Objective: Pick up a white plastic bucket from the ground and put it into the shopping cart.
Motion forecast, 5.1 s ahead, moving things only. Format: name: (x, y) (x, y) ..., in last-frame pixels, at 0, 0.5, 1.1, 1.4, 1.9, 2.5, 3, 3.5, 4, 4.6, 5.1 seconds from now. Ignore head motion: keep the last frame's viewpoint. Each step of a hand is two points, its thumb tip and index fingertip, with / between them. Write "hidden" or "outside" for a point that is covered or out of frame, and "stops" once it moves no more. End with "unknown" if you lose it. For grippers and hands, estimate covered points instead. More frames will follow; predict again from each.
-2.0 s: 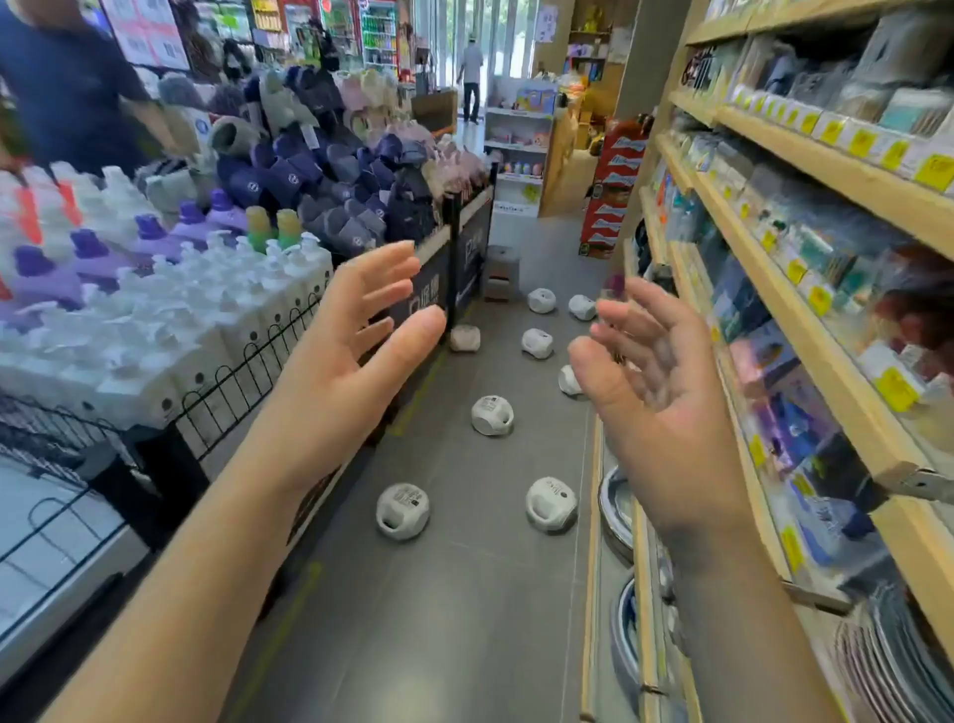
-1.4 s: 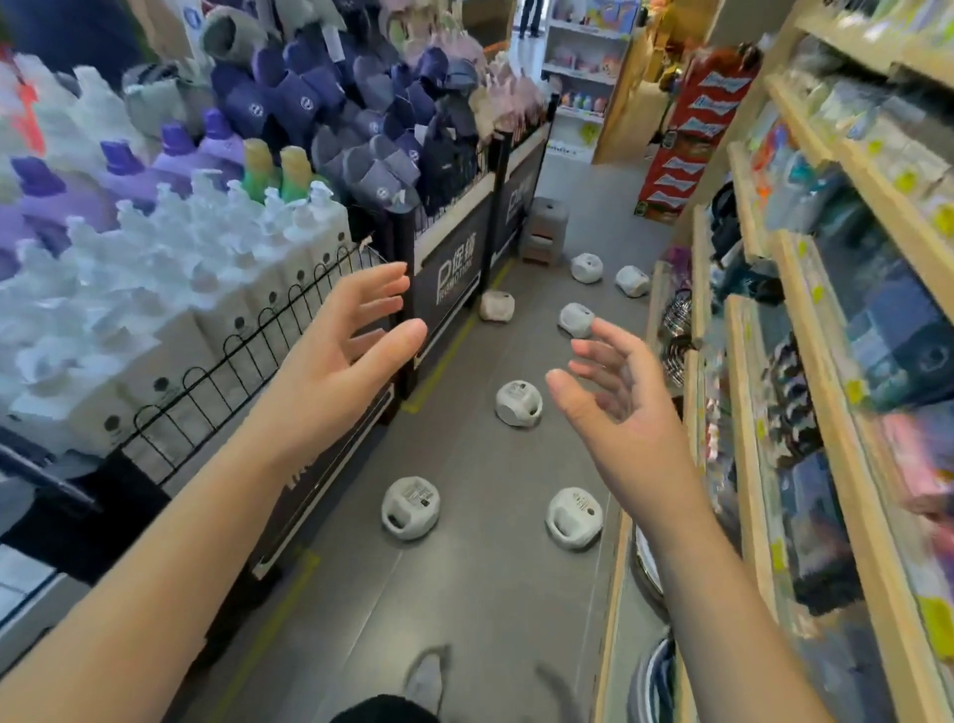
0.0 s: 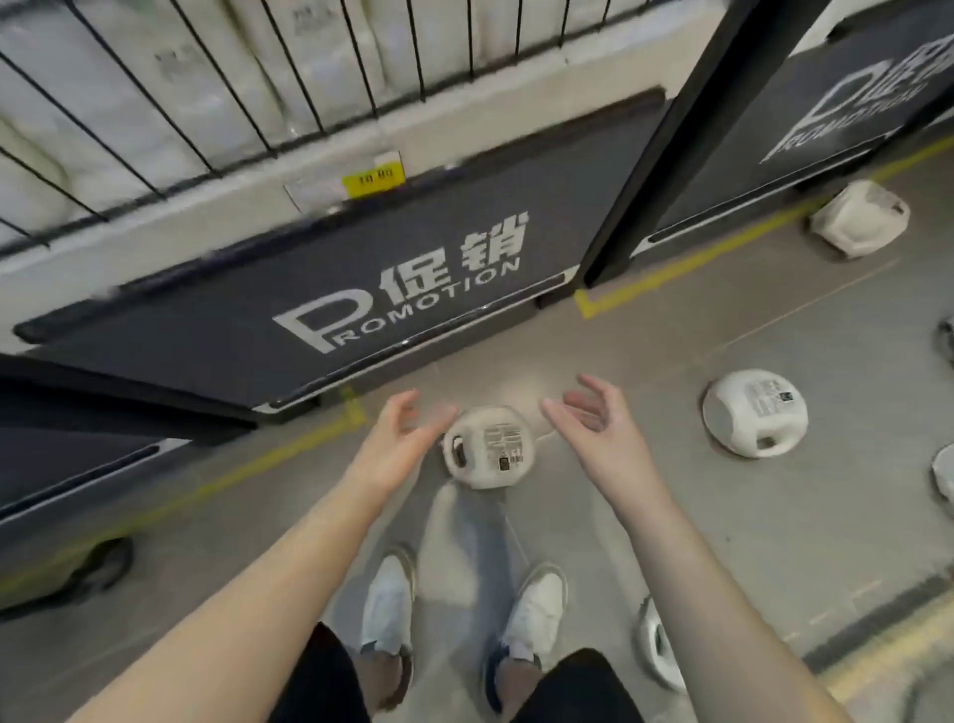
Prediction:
white plastic bucket with handle: (489, 447) (489, 447) (491, 448) (492, 435) (549, 362) hidden hidden hidden hidden hidden hidden
left hand: (453, 411)/(422, 393) (474, 429)/(443, 421) (488, 436)/(458, 426) (488, 435)/(460, 404) (547, 401)/(478, 292) unknown
right hand: (541, 402)/(571, 374) (507, 420)/(535, 406) (491, 431)/(514, 434) (490, 433)/(508, 430) (548, 411)/(625, 351) unknown

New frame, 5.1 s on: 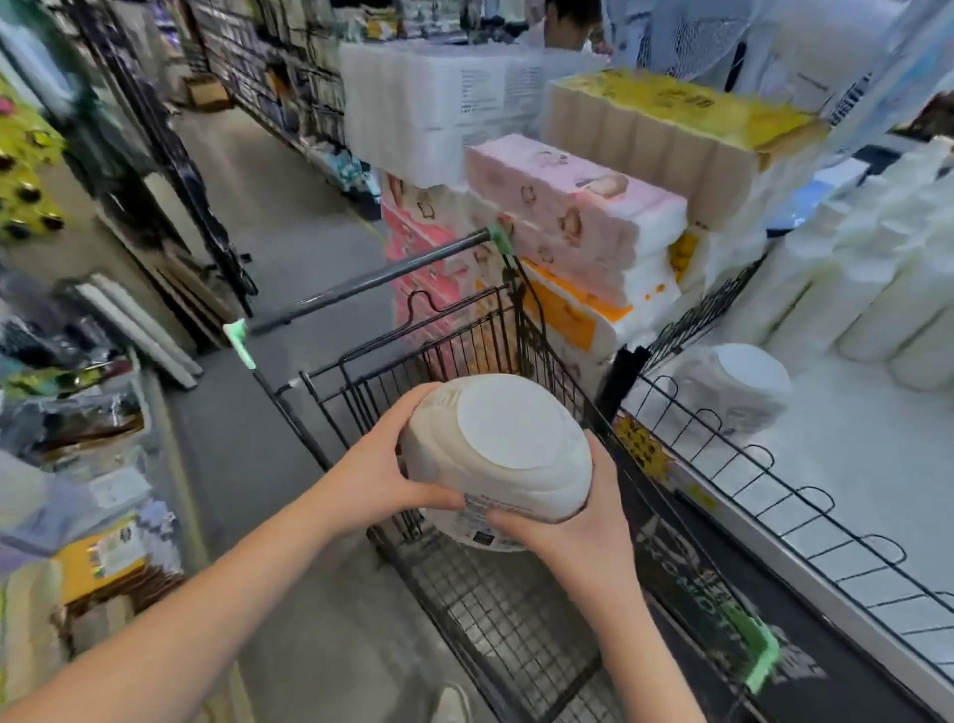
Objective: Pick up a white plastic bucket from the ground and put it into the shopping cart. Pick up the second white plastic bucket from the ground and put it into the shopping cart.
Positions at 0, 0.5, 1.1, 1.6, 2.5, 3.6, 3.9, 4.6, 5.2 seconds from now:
white plastic bucket with handle: (496, 459) (523, 414) (536, 408) (544, 453) (546, 476) (527, 431) (527, 431) hidden hidden
left hand: (469, 501)/(457, 384) (494, 441)/(511, 354) (502, 423)/(537, 369) (519, 465)/(543, 422) (523, 478)/(541, 435) (612, 354)/(652, 294) (665, 403)/(742, 330) unknown
right hand: (492, 526)/(561, 429) (503, 457)/(573, 399) (504, 420)/(579, 403) (521, 455)/(566, 438) (525, 490)/(587, 485) (626, 369)/(711, 351) (692, 438)/(835, 450) unknown

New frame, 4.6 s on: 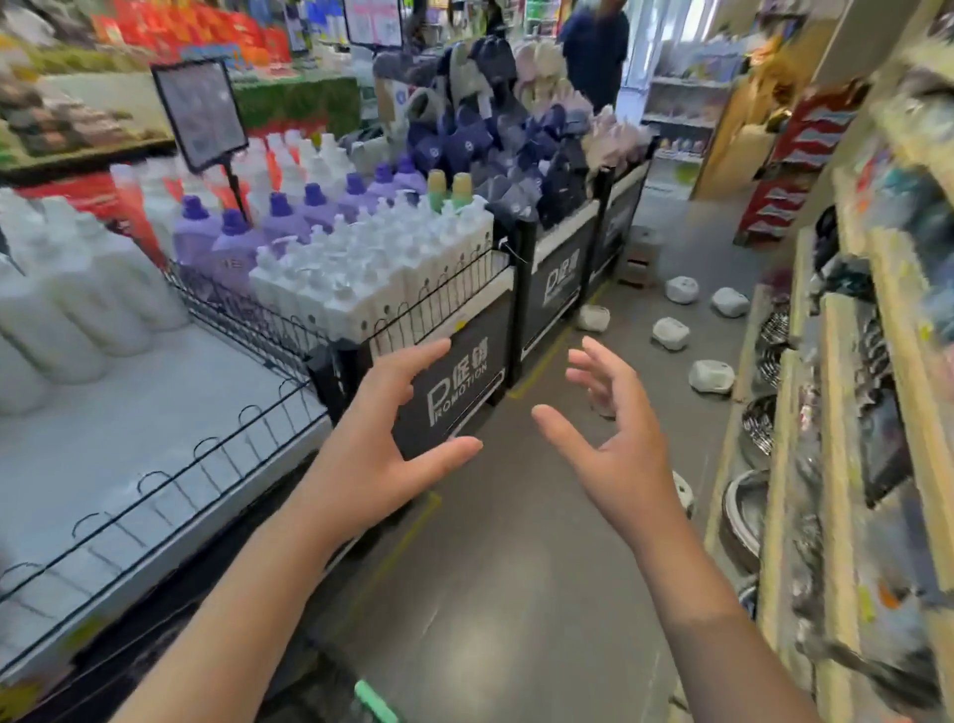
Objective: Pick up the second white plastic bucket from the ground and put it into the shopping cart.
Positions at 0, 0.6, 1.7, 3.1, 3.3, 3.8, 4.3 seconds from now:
white plastic bucket with handle: (681, 492) (681, 492) (681, 492) (671, 485) (667, 493) (665, 485) (681, 452)
left hand: (473, 440)/(448, 343) (673, 316)/(666, 263) (742, 243)/(740, 229) (688, 476)/(690, 473) (682, 484)/(688, 481) (672, 473)/(665, 470) (676, 446)/(679, 439)
right hand: (536, 408)/(576, 340) (714, 318)/(749, 282) (764, 264)/(790, 250) (683, 483)/(669, 499) (678, 486)/(667, 515) (681, 472)/(685, 506) (685, 445)/(708, 464)

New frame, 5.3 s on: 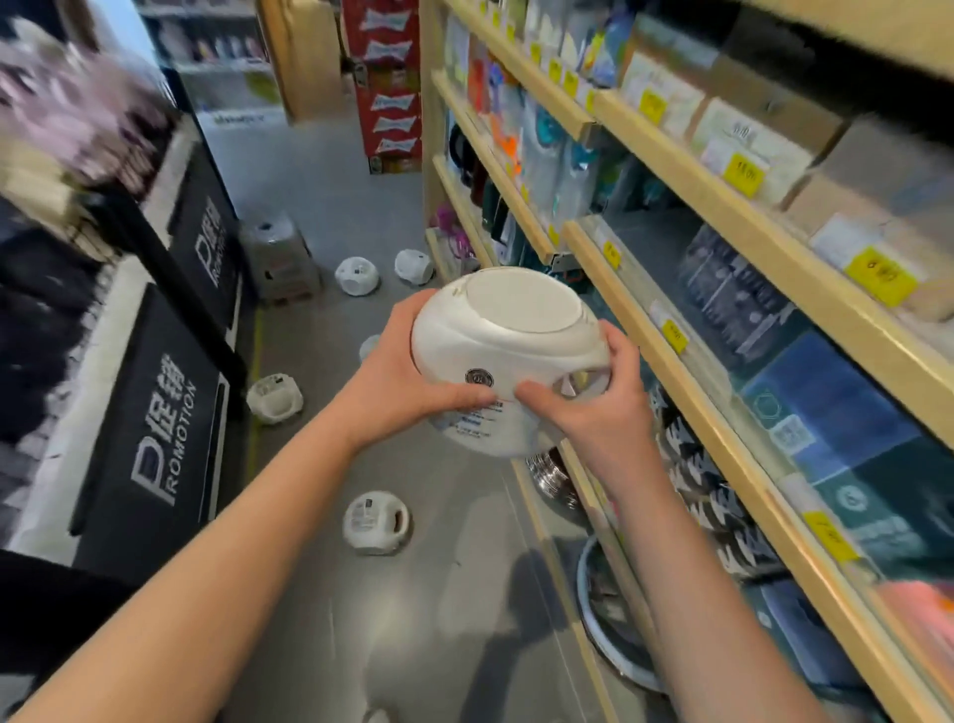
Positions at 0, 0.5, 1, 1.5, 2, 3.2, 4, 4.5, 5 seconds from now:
white plastic bucket with handle: (510, 359) (425, 336) (248, 384) outside hidden hidden hidden hidden hidden
left hand: (494, 400)/(449, 296) (405, 377)/(355, 260) (259, 442)/(96, 328) unknown
right hand: (513, 388)/(593, 316) (433, 362)/(525, 271) (278, 413)/(334, 263) unknown

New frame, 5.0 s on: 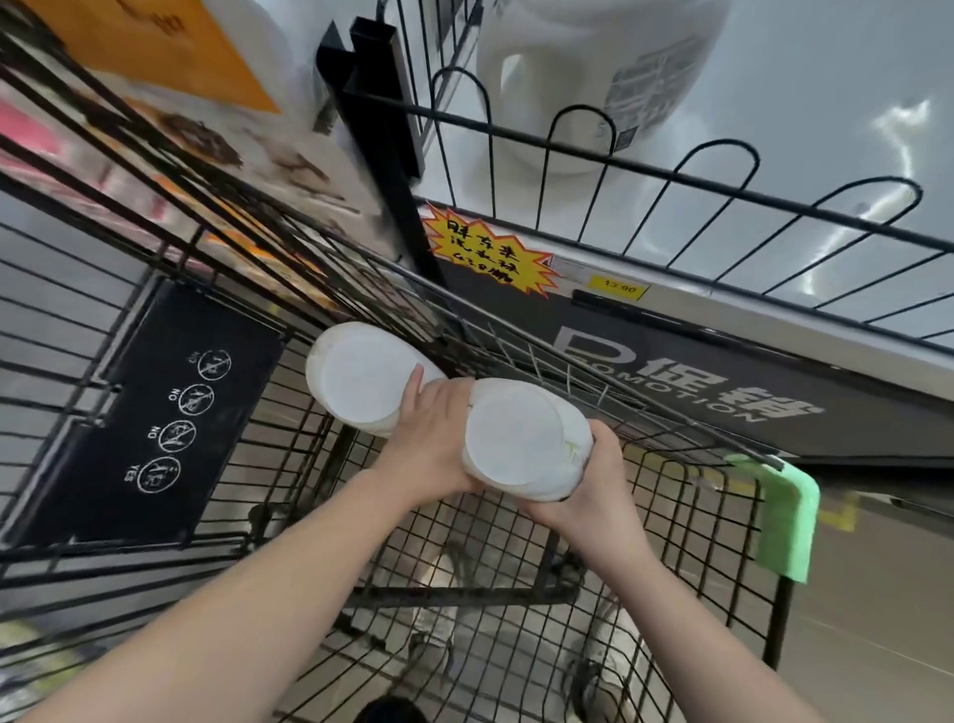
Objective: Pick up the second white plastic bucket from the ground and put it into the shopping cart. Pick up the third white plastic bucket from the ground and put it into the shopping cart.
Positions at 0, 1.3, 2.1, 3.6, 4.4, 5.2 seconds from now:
left hand: (502, 478)/(475, 376) (495, 492)/(434, 385) unknown
right hand: (506, 497)/(556, 420) (537, 517)/(621, 414) unknown

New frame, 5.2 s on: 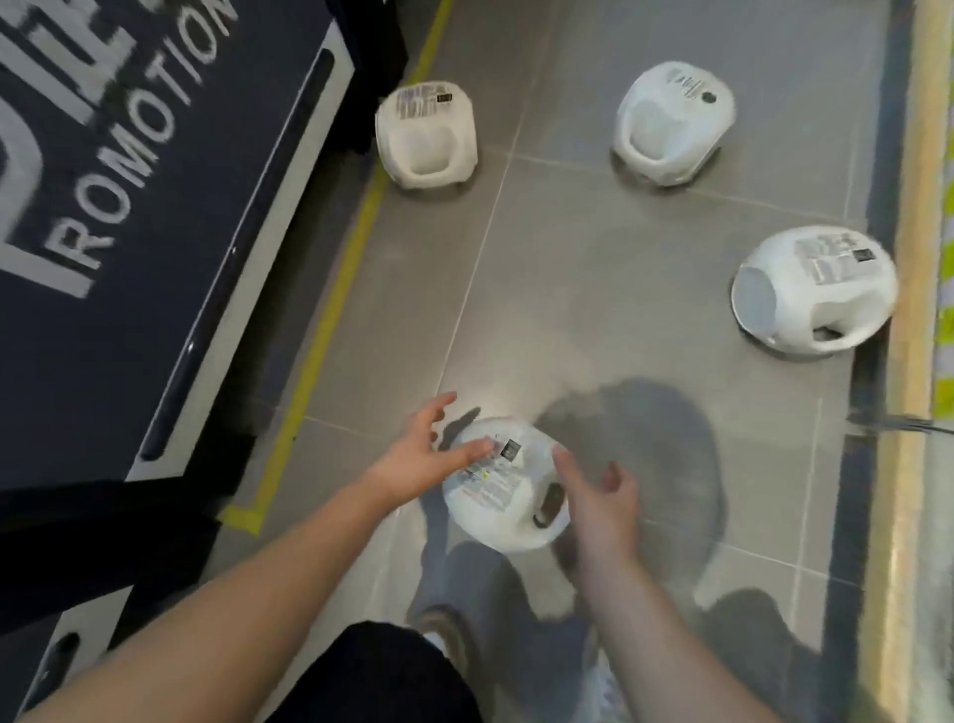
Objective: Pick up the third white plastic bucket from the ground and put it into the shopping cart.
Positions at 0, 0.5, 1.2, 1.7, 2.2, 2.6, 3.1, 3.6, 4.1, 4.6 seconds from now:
white plastic bucket with handle: (505, 483) (508, 483) (516, 383) hidden hidden hidden hidden hidden hidden hidden
left hand: (489, 446)/(457, 393) (505, 472)/(482, 426) (480, 410)/(438, 317) unknown
right hand: (547, 450)/(603, 461) (518, 454)/(556, 473) (533, 368)/(602, 333) unknown

